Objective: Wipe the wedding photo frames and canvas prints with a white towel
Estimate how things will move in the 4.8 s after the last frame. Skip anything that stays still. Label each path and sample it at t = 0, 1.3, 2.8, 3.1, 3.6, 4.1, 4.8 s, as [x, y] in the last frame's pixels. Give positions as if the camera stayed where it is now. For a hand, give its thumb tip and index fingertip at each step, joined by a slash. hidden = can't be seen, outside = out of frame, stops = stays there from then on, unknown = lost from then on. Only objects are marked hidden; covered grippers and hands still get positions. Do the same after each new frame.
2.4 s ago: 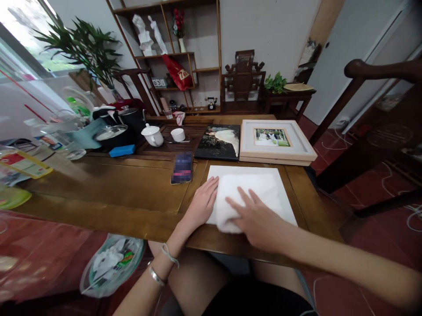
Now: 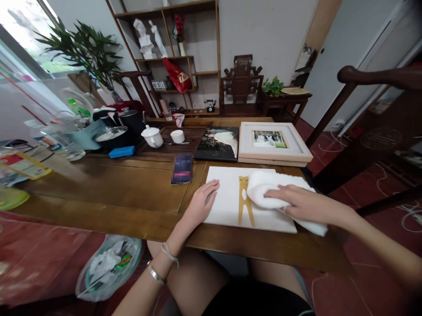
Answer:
white towel: [282, 195] [263, 208] [265, 207] [258, 176] [255, 193] [251, 218] [241, 214]
right hand: [288, 208]/[263, 199] [288, 236]/[255, 229] [281, 241]/[250, 223] [263, 198]/[243, 185] [261, 217]/[237, 208] [236, 240]/[226, 235] [227, 242]/[218, 235]

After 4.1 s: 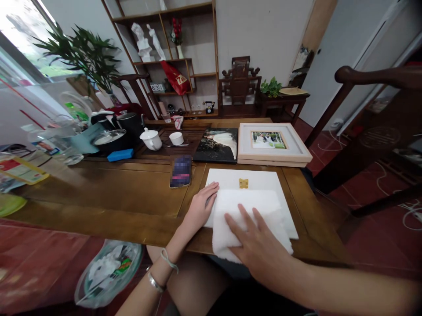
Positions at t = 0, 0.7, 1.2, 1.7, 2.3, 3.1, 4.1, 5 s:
white towel: [251, 221] [241, 217] [229, 175] [271, 199] [246, 196] [257, 182] [260, 186] [272, 179]
right hand: [236, 244]/[226, 239] [227, 247]/[218, 239] [228, 182]/[216, 180] [276, 227]/[251, 216] [246, 220]/[228, 213] [264, 206]/[242, 200] [267, 208]/[246, 201] [278, 198]/[259, 189]

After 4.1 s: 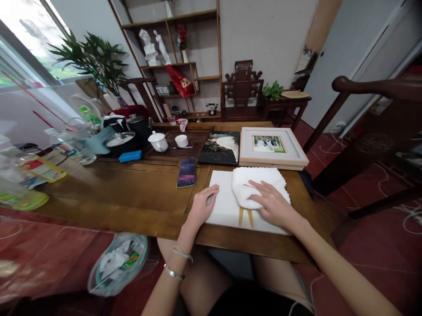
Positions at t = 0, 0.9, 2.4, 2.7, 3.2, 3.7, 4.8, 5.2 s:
white towel: [258, 187] [270, 180] [268, 183] [259, 224] [241, 196] [241, 198] [272, 190] [279, 199]
right hand: [265, 207]/[246, 201] [275, 198]/[258, 189] [267, 201]/[250, 189] [265, 252]/[239, 244] [234, 219]/[223, 210] [231, 220]/[221, 211] [273, 212]/[254, 200] [283, 214]/[260, 204]

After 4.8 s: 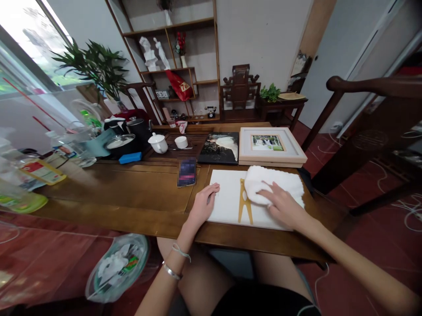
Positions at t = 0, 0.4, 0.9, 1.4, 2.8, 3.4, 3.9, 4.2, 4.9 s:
white towel: [272, 186] [279, 194] [245, 196] [257, 180] [267, 183] [267, 183] [274, 218] [268, 178] [273, 180]
right hand: [274, 208]/[255, 197] [283, 209]/[261, 200] [242, 214]/[227, 208] [258, 195]/[241, 188] [268, 203]/[250, 193] [275, 204]/[256, 197] [291, 240]/[261, 233] [271, 193]/[253, 185] [278, 195]/[258, 187]

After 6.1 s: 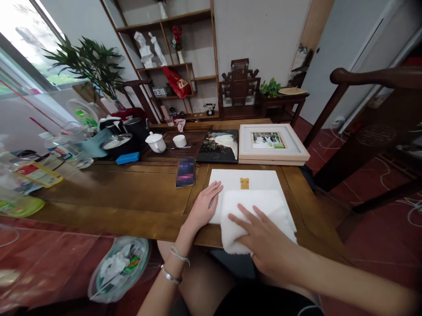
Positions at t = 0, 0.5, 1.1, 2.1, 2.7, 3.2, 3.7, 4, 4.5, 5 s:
white towel: [256, 219] [243, 211] [232, 175] [256, 185] [252, 202] [267, 227] [260, 181] [275, 228] [265, 179] [274, 212]
right hand: [253, 244]/[233, 237] [223, 233]/[220, 223] [227, 181]/[215, 181] [252, 204]/[235, 193] [260, 226]/[239, 219] [281, 259]/[250, 251] [268, 197]/[248, 188] [295, 253]/[256, 238] [268, 190]/[252, 183] [289, 235]/[258, 223]

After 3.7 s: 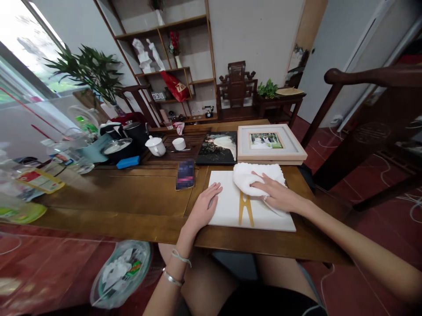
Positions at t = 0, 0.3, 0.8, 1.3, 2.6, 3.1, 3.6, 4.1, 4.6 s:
white towel: [258, 181] [273, 227] [264, 179] [272, 212] [253, 216] [246, 177] [234, 179] [263, 200] [261, 199]
left hand: [218, 197]/[225, 190] [218, 197]/[225, 190] [217, 197]/[225, 190] [217, 197]/[225, 190] [217, 197]/[224, 190] [217, 197]/[225, 190] [205, 188]/[208, 182] [210, 208]/[206, 195] [202, 193]/[204, 189]
right hand: [266, 197]/[246, 188] [294, 251]/[256, 238] [266, 190]/[250, 183] [288, 234]/[257, 223] [258, 242]/[236, 237] [244, 196]/[228, 188] [226, 201]/[215, 193] [271, 228]/[249, 221] [256, 229]/[247, 224]

